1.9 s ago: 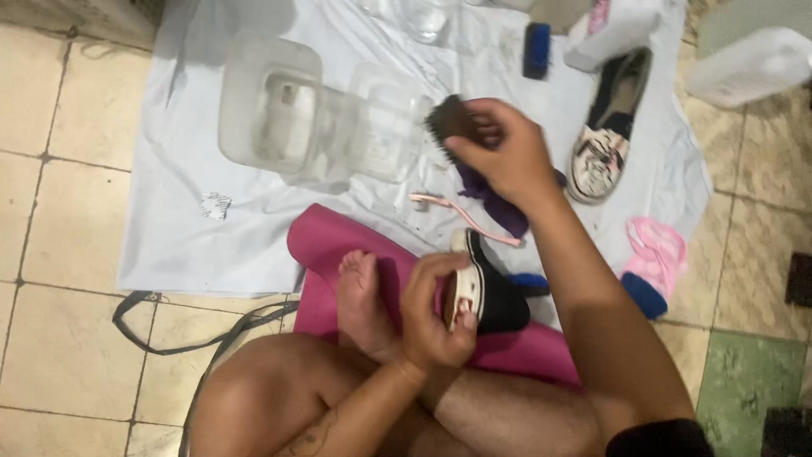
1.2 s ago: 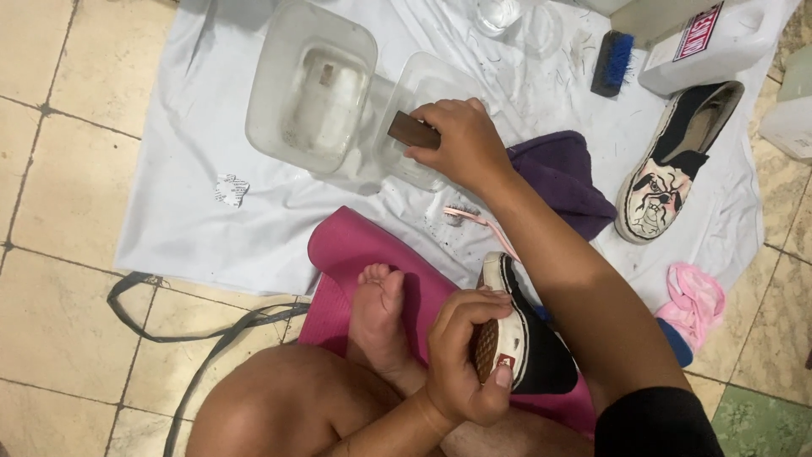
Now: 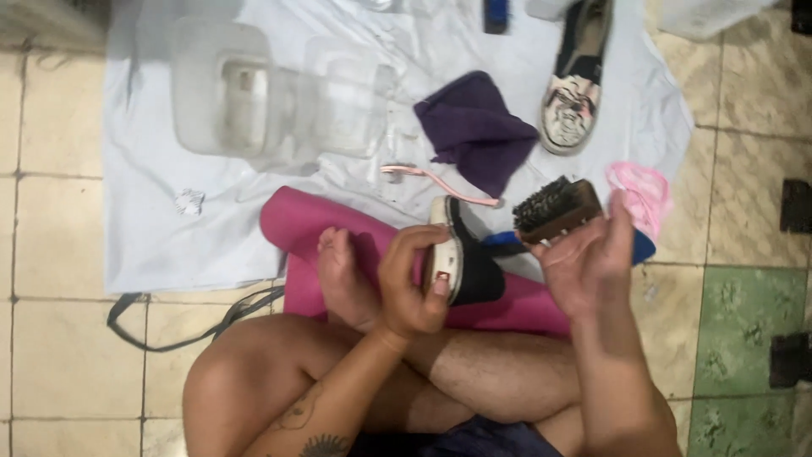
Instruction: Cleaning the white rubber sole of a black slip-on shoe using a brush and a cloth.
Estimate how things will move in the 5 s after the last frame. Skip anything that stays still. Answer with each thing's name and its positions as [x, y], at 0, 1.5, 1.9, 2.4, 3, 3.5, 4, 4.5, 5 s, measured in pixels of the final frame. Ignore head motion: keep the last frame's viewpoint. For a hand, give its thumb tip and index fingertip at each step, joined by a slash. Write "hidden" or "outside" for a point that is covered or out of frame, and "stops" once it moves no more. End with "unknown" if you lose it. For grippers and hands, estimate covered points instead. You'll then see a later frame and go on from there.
black slip-on shoe with peace sign: [459, 258] [478, 240] [479, 245] [480, 247] [468, 241] [441, 251] [439, 250] [442, 269] [438, 245]
wooden scrub brush: [556, 211] [515, 204] [505, 215] [494, 208] [511, 193] [545, 211] [578, 263] [634, 332] [555, 318]
left hand: [445, 281]/[445, 240] [451, 266]/[449, 232] [453, 267]/[449, 235] [455, 270]/[448, 239] [428, 258]/[423, 227] [318, 213]/[367, 192] [341, 253]/[388, 251] [379, 241]/[441, 210] [387, 203]/[439, 196]
right hand: [616, 187]/[566, 176] [524, 198]/[507, 186] [511, 210]/[495, 193] [486, 204]/[483, 195] [509, 184]/[508, 177] [580, 205]/[537, 200] [620, 266]/[593, 251] [646, 387]/[676, 278] [537, 374]/[566, 287]

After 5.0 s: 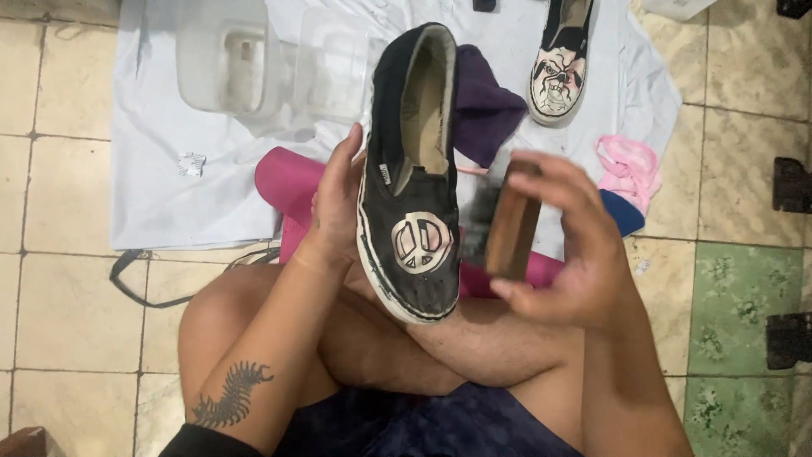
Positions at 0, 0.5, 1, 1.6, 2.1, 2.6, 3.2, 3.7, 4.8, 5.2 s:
black slip-on shoe with peace sign: [409, 178] [424, 183] [419, 194] [418, 196] [419, 183] [411, 211] [408, 216] [419, 198] [394, 162] [429, 178]
wooden scrub brush: [505, 218] [496, 242] [487, 227] [504, 229] [483, 252] [512, 179] [498, 230] [507, 195] [485, 206] [491, 237]
left hand: [358, 130]/[411, 132] [376, 140]/[384, 161] [371, 155]/[384, 166] [354, 177]/[337, 209] [371, 145]/[385, 162] [375, 192]/[363, 162] [374, 199]/[364, 163] [370, 160]/[358, 185] [344, 146]/[362, 130] [379, 163]/[360, 196]
right hand: [491, 279]/[512, 182] [490, 298]/[491, 214] [468, 279]/[479, 195] [490, 289]/[502, 196] [478, 303]/[470, 216] [488, 232]/[543, 149] [488, 284]/[504, 191] [487, 250]/[525, 163] [467, 259]/[492, 173] [505, 263]/[486, 166]

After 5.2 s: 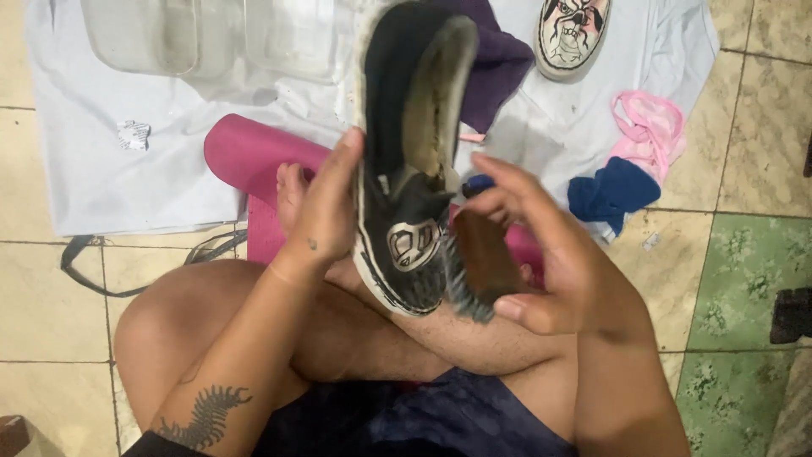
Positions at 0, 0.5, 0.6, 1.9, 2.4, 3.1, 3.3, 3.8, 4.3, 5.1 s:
black slip-on shoe with peace sign: [409, 163] [444, 168] [445, 173] [467, 179] [521, 147] [518, 134] [564, 180] [512, 110] [487, 159] [460, 198]
wooden scrub brush: [478, 264] [460, 288] [466, 294] [538, 239] [578, 211] [595, 257] [655, 353] [615, 245] [531, 194] [506, 149]
left hand: [345, 147]/[325, 186] [408, 158]/[434, 142] [407, 160]/[431, 141] [396, 147]/[425, 133] [445, 230]/[410, 109] [420, 214]/[386, 118] [420, 215]/[393, 121] [430, 206]/[388, 124] [447, 234]/[436, 156] [438, 261]/[433, 144]
right hand: [494, 303]/[475, 165] [454, 299]/[441, 238] [467, 299]/[427, 246] [592, 214]/[492, 185] [665, 195]/[548, 141] [687, 228]/[535, 150] [793, 320]/[546, 252] [711, 237]/[578, 155] [503, 263]/[582, 138] [468, 191]/[511, 123]

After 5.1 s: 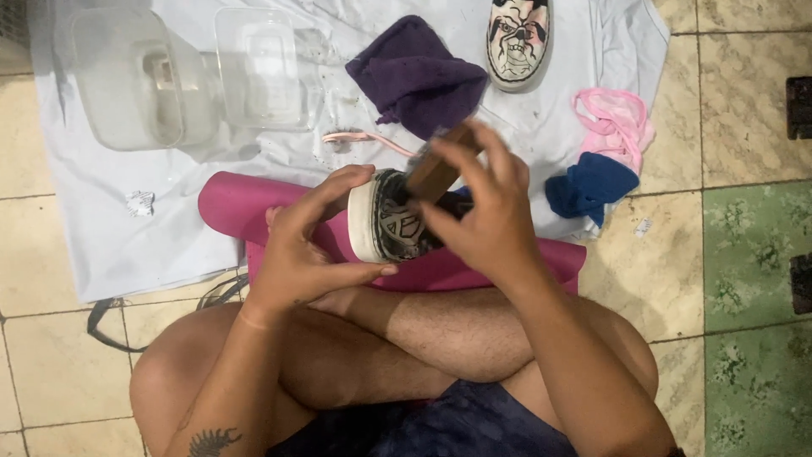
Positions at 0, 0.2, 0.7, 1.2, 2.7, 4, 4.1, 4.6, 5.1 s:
black slip-on shoe with peace sign: [400, 216] [396, 212] [364, 184] [368, 179] [377, 291] [375, 272] [375, 269] stops
wooden scrub brush: [440, 165] [408, 205] [456, 150] [471, 145] [377, 224] [382, 243] [388, 213] [380, 263] [387, 262]
left hand: [391, 275]/[366, 173] [391, 266]/[364, 167] [365, 234]/[342, 152] [373, 225]/[320, 127] [336, 178]/[392, 168] [327, 173]/[377, 163] [322, 173]/[374, 155] [320, 171]/[355, 158] [306, 165]/[354, 146]
right hand: [417, 208]/[438, 142] [415, 239]/[415, 169] [441, 176]/[473, 123] [459, 172]/[491, 116] [389, 273]/[387, 167] [382, 299]/[374, 190] [381, 259]/[397, 161] [391, 320]/[361, 215] [403, 316]/[371, 218]

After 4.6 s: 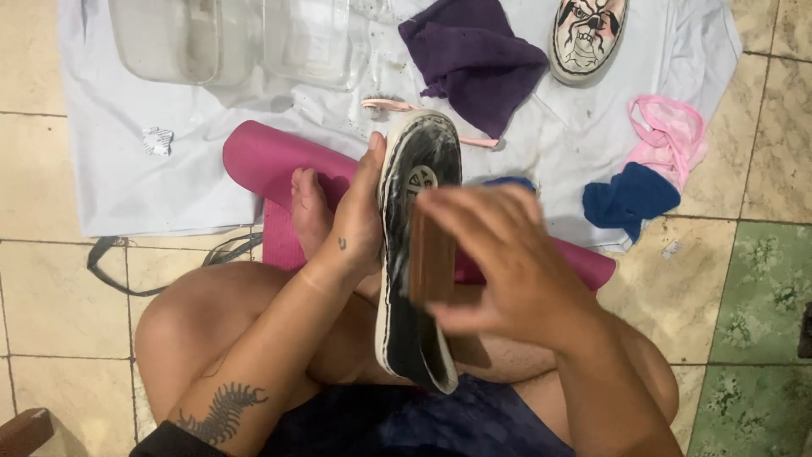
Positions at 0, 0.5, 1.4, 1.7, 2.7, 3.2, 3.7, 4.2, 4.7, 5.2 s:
black slip-on shoe with peace sign: [414, 251] [411, 253] [413, 251] [416, 254] [421, 270] [405, 259] [382, 248] [221, 158] [234, 153] [226, 142]
wooden scrub brush: [429, 251] [443, 253] [451, 197] [450, 197] [485, 177] [438, 226] [537, 142] [322, 23] [273, 24] outside
left hand: [376, 139]/[408, 131] [363, 131]/[413, 118] [368, 134]/[424, 129] [357, 141]/[339, 189] [386, 148]/[444, 146] [356, 142]/[368, 152] [319, 116]/[419, 141] [37, 34]/outside [87, 47]/outside [74, 18]/outside
right hand: [428, 313]/[420, 197] [446, 312]/[438, 203] [434, 269]/[468, 159] [432, 248]/[484, 141] [452, 232]/[538, 119] [426, 277]/[441, 183] [522, 179]/[605, 73] [277, 38]/[331, 15] outside/[299, 25] outside

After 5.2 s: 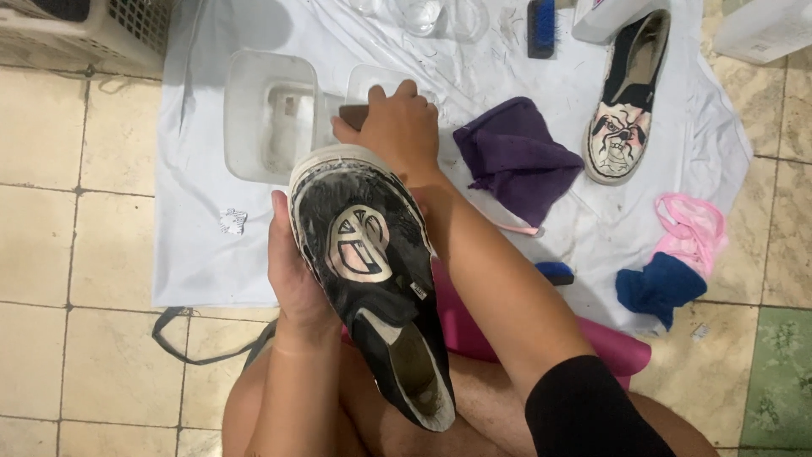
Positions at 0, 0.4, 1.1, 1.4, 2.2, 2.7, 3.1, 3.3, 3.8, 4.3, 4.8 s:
black slip-on shoe with peace sign: [373, 283] [399, 300] [462, 326] [467, 335] [481, 355] [491, 374] [491, 367] [488, 352] [495, 367] [501, 376] [504, 382]
wooden scrub brush: [357, 117] [416, 133] [582, 304] [567, 328] [547, 340] [548, 312] [571, 301] [542, 339] [602, 290] [570, 325] [520, 340]
left hand: [276, 193]/[343, 169] [319, 202]/[389, 181] [423, 232]/[478, 220] [424, 243]/[466, 225] [463, 248]/[515, 249] [493, 267]/[540, 276] [484, 257]/[523, 269] [465, 248]/[511, 250] [478, 257]/[521, 274] [491, 266]/[545, 266] [496, 274]/[545, 286]
right hand: [334, 119]/[379, 110] [418, 104]/[417, 107] [559, 324]/[606, 273] [543, 369]/[591, 301] [530, 363]/[558, 317] [527, 332]/[561, 299] [546, 317]/[575, 285] [535, 388]/[524, 312] [571, 313]/[638, 276] [545, 348]/[610, 312] [503, 372]/[534, 311]

